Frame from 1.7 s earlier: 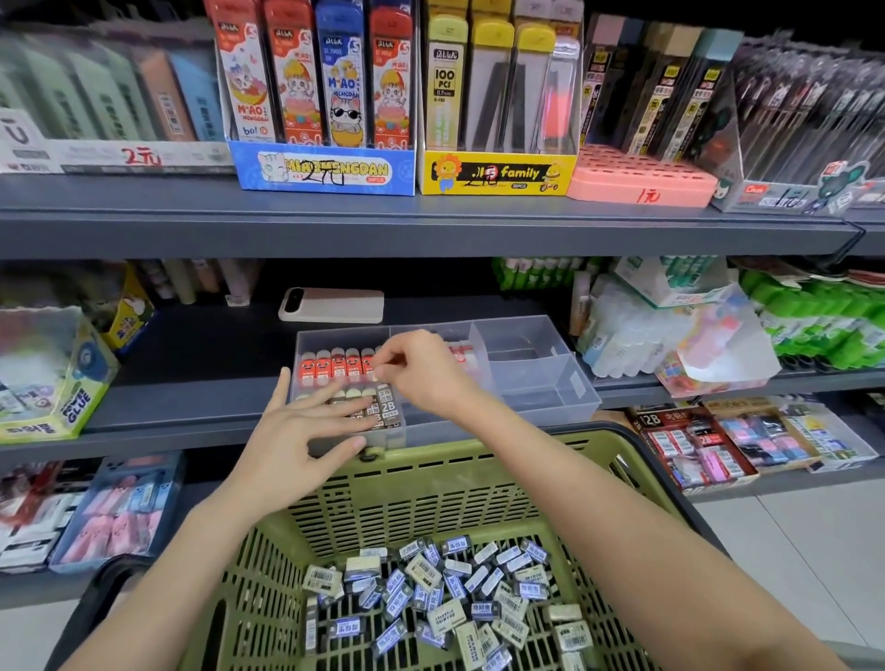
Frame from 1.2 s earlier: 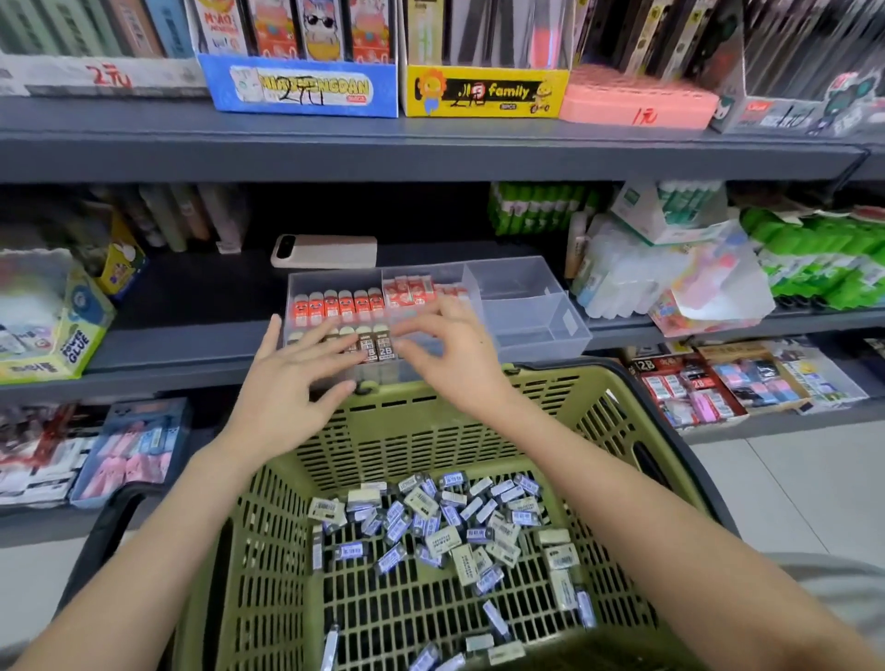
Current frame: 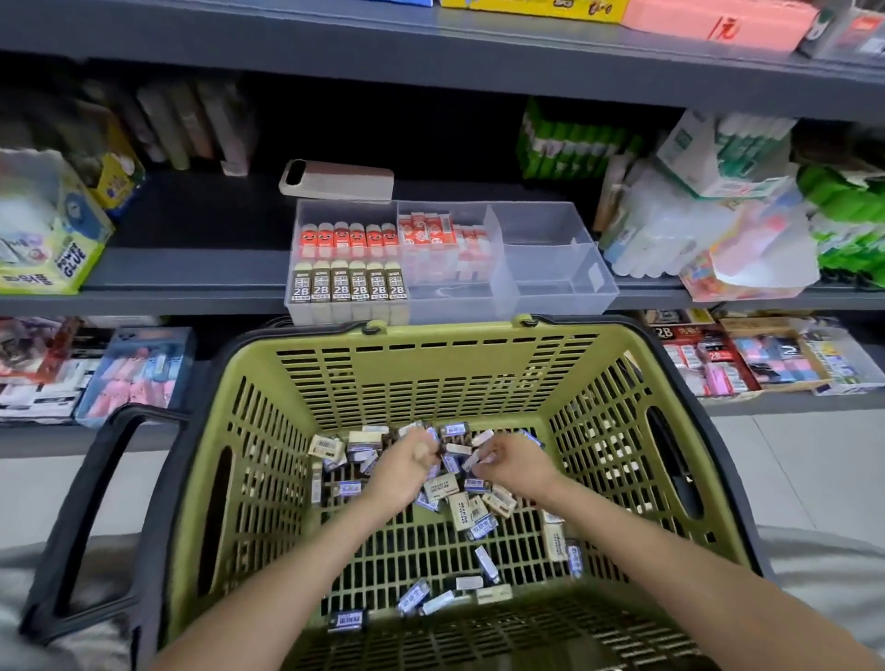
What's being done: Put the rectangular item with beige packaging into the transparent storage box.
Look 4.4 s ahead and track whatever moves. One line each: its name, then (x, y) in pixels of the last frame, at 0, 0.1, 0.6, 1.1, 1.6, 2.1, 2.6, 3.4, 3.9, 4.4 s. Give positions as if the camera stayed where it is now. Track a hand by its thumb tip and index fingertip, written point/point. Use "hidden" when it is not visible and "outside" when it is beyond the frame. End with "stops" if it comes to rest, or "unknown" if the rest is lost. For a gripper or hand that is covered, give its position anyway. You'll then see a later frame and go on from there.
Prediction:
beige rectangular eraser: hidden hidden hidden hidden (506, 396) (571, 213) (508, 258) (555, 178) (503, 256) (510, 244)
beige rectangular eraser: hidden hidden hidden (409, 481) (442, 391) (429, 348) (418, 290) (475, 259) (446, 246) (474, 235)
beige rectangular eraser: hidden hidden hidden (425, 467) (478, 401) (475, 296) (462, 242) (488, 216) (443, 206) (470, 204)
left hand: (432, 452)/(437, 448) (461, 497)/(439, 471) (472, 506)/(449, 461) (436, 461)/(429, 453) (490, 378)/(485, 375) (475, 284)/(473, 282) (458, 228)/(455, 237) (511, 202)/(503, 200) (424, 176)/(462, 185) (444, 183)/(471, 188)
right hand: (469, 469)/(477, 472) (495, 486)/(509, 494) (489, 506)/(514, 457) (486, 490)/(498, 447) (498, 373)/(471, 395) (546, 215)/(570, 217) (510, 235)/(504, 245) (559, 185)/(559, 182) (508, 232)/(495, 238) (463, 240)/(476, 281)

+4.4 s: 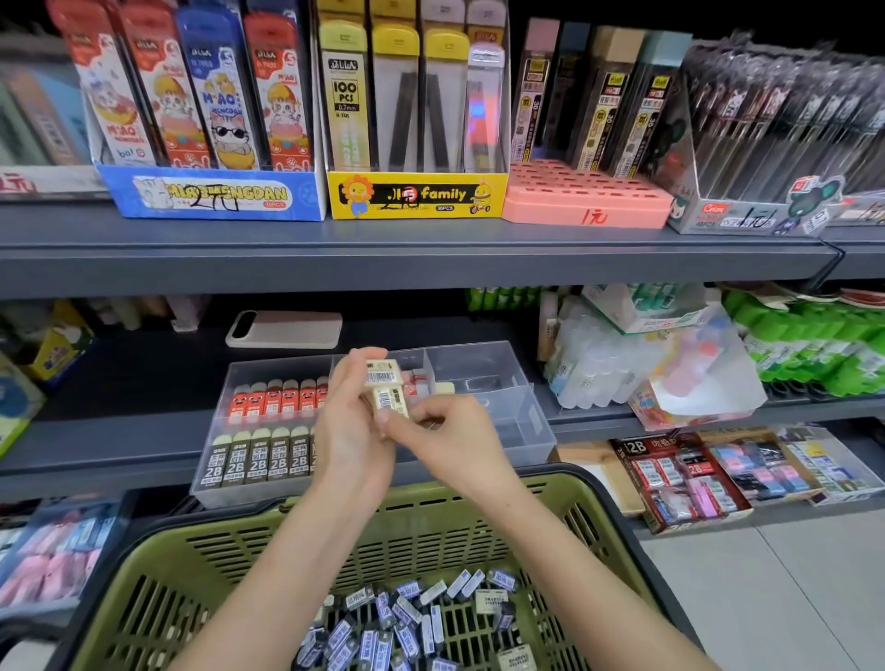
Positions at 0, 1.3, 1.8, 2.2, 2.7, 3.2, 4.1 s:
beige rectangular eraser: (383, 374) (413, 377) (468, 353) (443, 371) stops
beige rectangular eraser: hidden (380, 373) (386, 380) (394, 376) (448, 380) (466, 402) (466, 407)
left hand: (359, 352)/(386, 356) (401, 374)/(390, 354) (380, 370)/(396, 363) (389, 369)/(390, 354) (446, 385)/(446, 367) (450, 445)/(439, 417) (393, 616)/(403, 602)
right hand: (376, 412)/(392, 452) (407, 372)/(409, 403) (485, 362)/(474, 341) (458, 368)/(436, 365) (453, 367)/(442, 365) (474, 373)/(457, 379) outside/(491, 639)

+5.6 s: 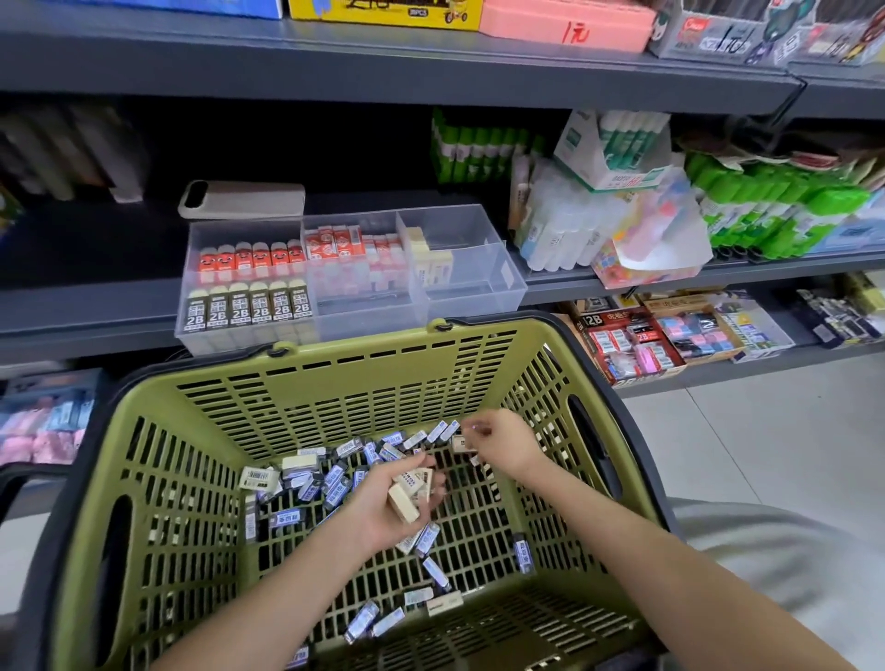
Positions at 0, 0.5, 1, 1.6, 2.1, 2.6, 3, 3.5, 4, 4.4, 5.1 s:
beige rectangular eraser: (406, 530) (406, 530) (410, 528) (398, 352) (457, 208) (442, 255) (441, 259) (441, 259) hidden hidden hidden
beige rectangular eraser: (463, 443) (461, 457) (463, 425) (469, 358) (504, 205) (455, 236) (471, 206) (438, 233) hidden hidden hidden
beige rectangular eraser: (412, 484) (357, 503) (349, 547) (355, 415) (356, 282) (352, 271) (358, 254) (358, 246) (362, 249) (397, 241) (433, 237)
beige rectangular eraser: (402, 504) hidden hidden (337, 435) (340, 312) (336, 301) (344, 285) (346, 276) (351, 280) (382, 277) (327, 272)
left hand: (431, 460)/(440, 468) (391, 466)/(378, 505) (392, 510)/(384, 519) (391, 367)/(404, 365) (378, 220)/(390, 234) (371, 213)/(380, 236) (372, 203)/(387, 225) (372, 198)/(384, 218) (373, 197)/(389, 223) (404, 177)/(421, 224) (370, 215)/(378, 214)
right hand: (466, 428)/(461, 420) (455, 467)/(461, 457) (406, 539)/(416, 505) (417, 367)/(413, 372) (469, 195)/(467, 204) (435, 241)/(430, 246) (446, 207)/(450, 200) (443, 228)/(432, 230) (407, 207)/(400, 201) (389, 253)/(378, 223) (440, 229)/(427, 232)

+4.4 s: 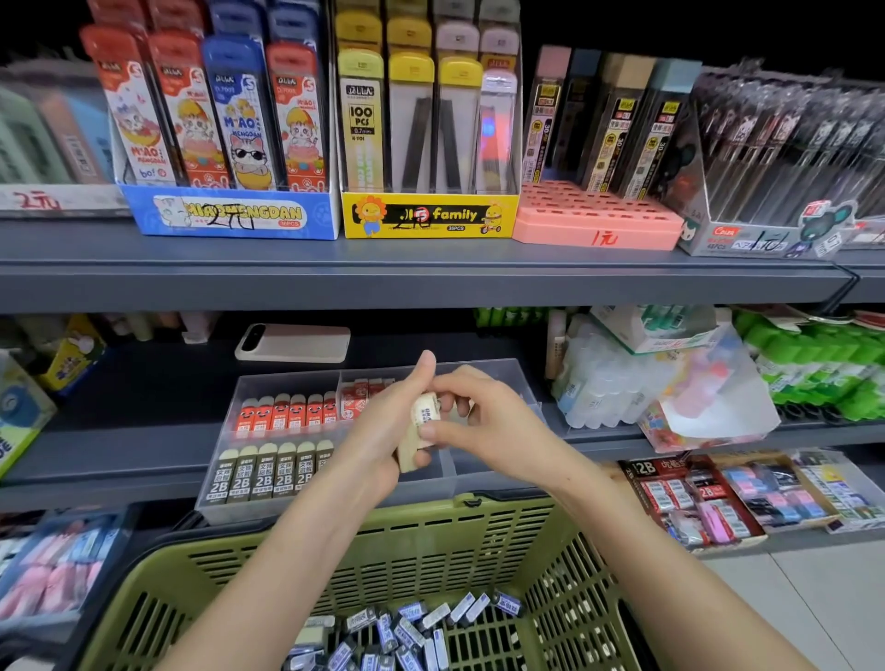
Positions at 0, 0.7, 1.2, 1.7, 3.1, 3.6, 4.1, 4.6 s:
beige rectangular eraser: (426, 415) (467, 387) hidden hidden hidden hidden hidden hidden
beige rectangular eraser: hidden (391, 398) (417, 397) (499, 401) (493, 411) stops
beige rectangular eraser: (408, 450) (354, 442) (374, 455) (417, 429) (504, 410) stops
beige rectangular eraser: hidden hidden hidden hidden hidden hidden (307, 632) (295, 606)
left hand: (436, 353)/(452, 396) (401, 390)/(410, 382) (419, 388)/(418, 383) (424, 403)/(440, 403) (463, 457)/(456, 420) (380, 558)/(383, 550) (279, 664)/(293, 621) (284, 606)/(295, 600)
right hand: (416, 429)/(408, 398) (474, 381)/(461, 381) (413, 415)/(415, 424) (496, 388)/(491, 386) (494, 384)/(485, 385) (445, 637)/(454, 630) (414, 652)/(423, 619) outside/(321, 633)

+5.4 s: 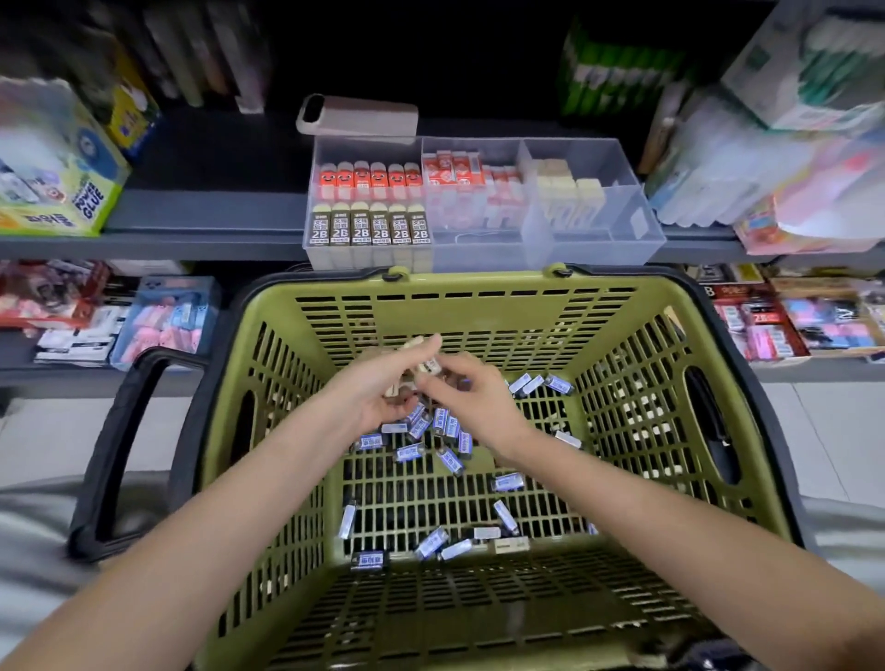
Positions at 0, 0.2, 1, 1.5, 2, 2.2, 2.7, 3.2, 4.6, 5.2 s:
beige rectangular eraser: (426, 361) (432, 383) (460, 420) (449, 394) (499, 363) (513, 306) (429, 202) (337, 160) (372, 160) (377, 151)
beige rectangular eraser: hidden hidden (436, 441) (426, 414) (477, 384) (486, 335) (409, 235) (328, 192) (351, 205) (358, 205)
small blue eraser: hidden hidden hidden hidden (563, 306) (582, 241) (512, 161) (456, 233) hidden (452, 251)
small blue eraser: hidden hidden hidden hidden (543, 320) (550, 271) (453, 142) (343, 94) (460, 221) hidden
left hand: (444, 346)/(433, 359) (462, 358)/(449, 361) (482, 412)/(468, 418) (465, 385)/(466, 386) (532, 343)/(522, 357) (546, 273)/(542, 289) (452, 168)/(454, 177) (348, 125)/(352, 130) (371, 101)/(384, 144) (352, 70)/(393, 140)
right hand: (415, 378)/(413, 377) (447, 406)/(445, 386) (471, 423)/(463, 431) (488, 490)/(488, 447) (540, 302)/(564, 293) (545, 238)/(575, 228) (497, 168)/(508, 161) (443, 228)/(446, 226) (462, 211)/(469, 198) (451, 204)/(478, 236)

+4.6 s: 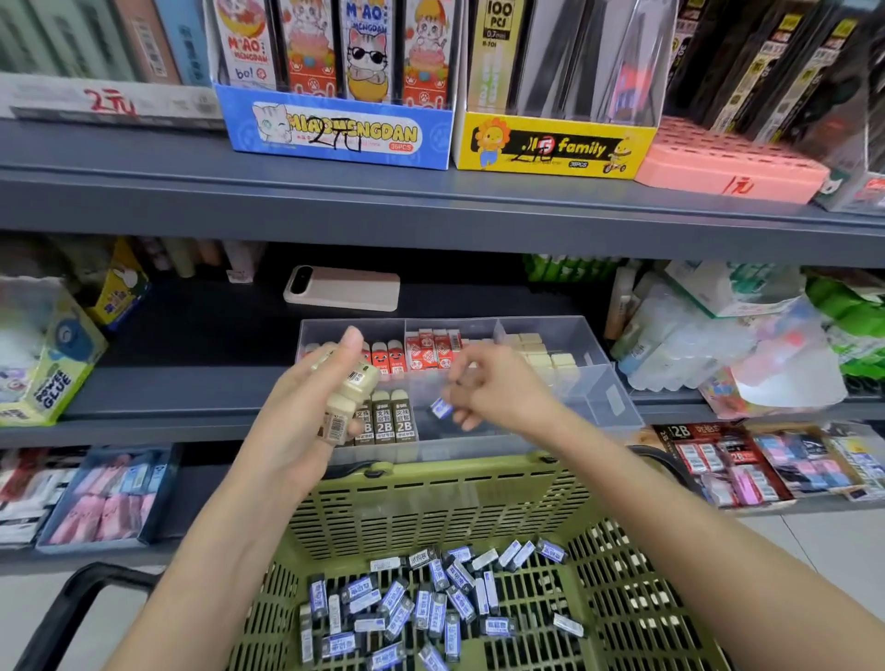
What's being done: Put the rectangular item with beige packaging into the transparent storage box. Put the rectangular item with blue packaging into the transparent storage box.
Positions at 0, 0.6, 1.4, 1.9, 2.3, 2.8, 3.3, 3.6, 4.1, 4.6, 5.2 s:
beige rectangular eraser: (359, 376) (365, 369) (565, 338) hidden hidden hidden hidden hidden hidden hidden hidden
beige rectangular eraser: (336, 422) (343, 423) (412, 407) (466, 393) (526, 379) (551, 338) hidden hidden hidden hidden hidden
beige rectangular eraser: hidden hidden hidden (445, 371) (484, 367) (484, 371) (542, 368) (602, 352) (585, 370) stops
left hand: (361, 330)/(371, 355) (345, 313)/(380, 348) (439, 358)/(464, 354) (479, 396)/(479, 338) (546, 417)/(524, 328) (502, 369)/(495, 342) (555, 365)/(551, 338) (595, 358)/(592, 347) (520, 377)/(520, 369) (460, 414)/(458, 415) (405, 627)/(406, 564)
right hand: (445, 392)/(453, 384) (435, 386)/(463, 418) (580, 326)/(569, 312) (559, 321)/(545, 307) (544, 375)/(543, 369) (560, 324)/(554, 330) (574, 359)/(554, 320) (614, 352)/(607, 329) (583, 353)/(570, 349) (580, 429)/(573, 430) (453, 616)/(459, 545)

